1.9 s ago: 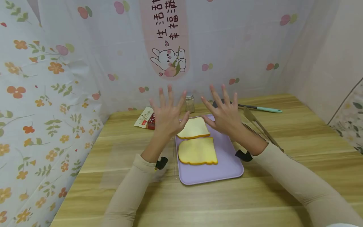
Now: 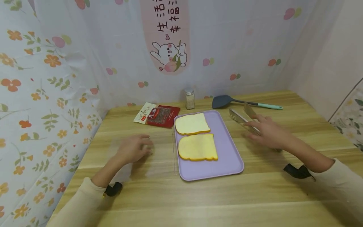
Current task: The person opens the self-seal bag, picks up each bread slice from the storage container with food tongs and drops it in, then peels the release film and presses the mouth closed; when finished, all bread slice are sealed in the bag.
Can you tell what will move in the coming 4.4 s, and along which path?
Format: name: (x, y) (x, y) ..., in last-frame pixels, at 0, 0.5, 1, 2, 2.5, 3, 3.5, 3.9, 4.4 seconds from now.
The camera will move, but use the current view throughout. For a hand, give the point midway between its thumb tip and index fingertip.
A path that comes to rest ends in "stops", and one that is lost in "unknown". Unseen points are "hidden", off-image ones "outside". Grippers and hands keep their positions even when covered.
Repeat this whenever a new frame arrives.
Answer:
left hand: (154, 149) (155, 152) (155, 153) (154, 152) (150, 149) (147, 145) (146, 143) (144, 140) (141, 140)
right hand: (248, 130) (232, 136) (202, 146) (175, 156) (175, 156) (174, 156) (166, 153) (165, 155) (162, 156)

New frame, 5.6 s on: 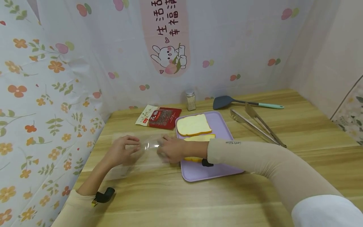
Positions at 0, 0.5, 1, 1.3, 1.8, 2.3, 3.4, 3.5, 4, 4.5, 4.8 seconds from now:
right hand: (162, 158) (153, 158) (153, 163) (154, 164) (154, 163) (154, 162) (175, 160) (183, 157) (244, 137) (258, 136) (261, 135)

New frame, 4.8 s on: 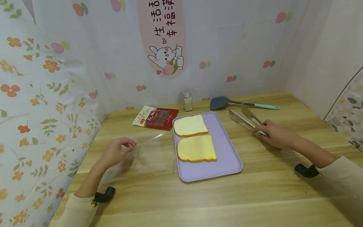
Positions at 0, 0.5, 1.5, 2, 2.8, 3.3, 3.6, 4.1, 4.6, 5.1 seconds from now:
metal food tongs: (255, 127) (260, 127) (254, 143) (250, 141) (248, 143) (243, 136) (242, 136) (240, 135) (239, 135) (233, 136)
right hand: (258, 136) (265, 129) (258, 142) (256, 138) (255, 141) (249, 133) (247, 134) (243, 132) (245, 133) (238, 136)

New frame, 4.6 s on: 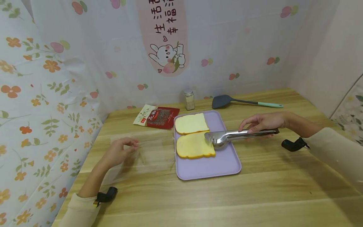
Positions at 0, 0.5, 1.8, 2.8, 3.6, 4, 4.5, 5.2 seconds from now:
metal food tongs: (241, 135) (235, 136) (226, 140) (200, 145) (184, 145) (180, 145) (178, 145) (175, 146)
yellow bread slice: (195, 145) (195, 144) (183, 141) (160, 147) (146, 148) (142, 149) (141, 150) (139, 151)
right hand: (247, 132) (240, 135) (233, 143) (205, 147) (188, 147) (185, 148) (183, 148) (180, 148)

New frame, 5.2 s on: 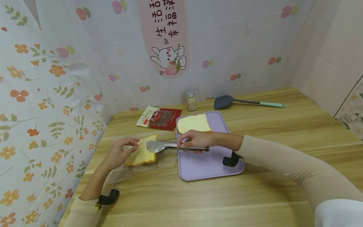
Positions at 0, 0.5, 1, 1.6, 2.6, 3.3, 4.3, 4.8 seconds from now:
metal food tongs: (177, 146) (176, 148) (176, 148) (183, 146) (236, 139) (243, 133) (233, 128) (229, 127)
right hand: (182, 149) (181, 150) (181, 150) (187, 148) (241, 141) (245, 130) (237, 127) (232, 125)

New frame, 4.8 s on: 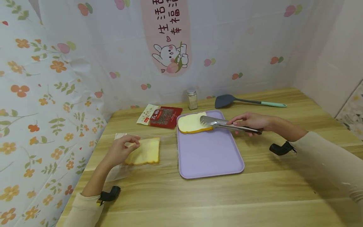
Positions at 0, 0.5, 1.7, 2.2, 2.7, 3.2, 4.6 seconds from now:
metal food tongs: (230, 126) (227, 125) (233, 141) (226, 147) (223, 146) (221, 147) (227, 149)
pale white bread slice: (195, 123) (195, 123) (192, 138) (186, 146) (184, 144) (182, 146) (187, 147)
left hand: (140, 146) (141, 146) (139, 145) (138, 144) (139, 146) (141, 146) (147, 143)
right hand: (233, 124) (230, 125) (238, 142) (231, 148) (226, 147) (225, 149) (230, 150)

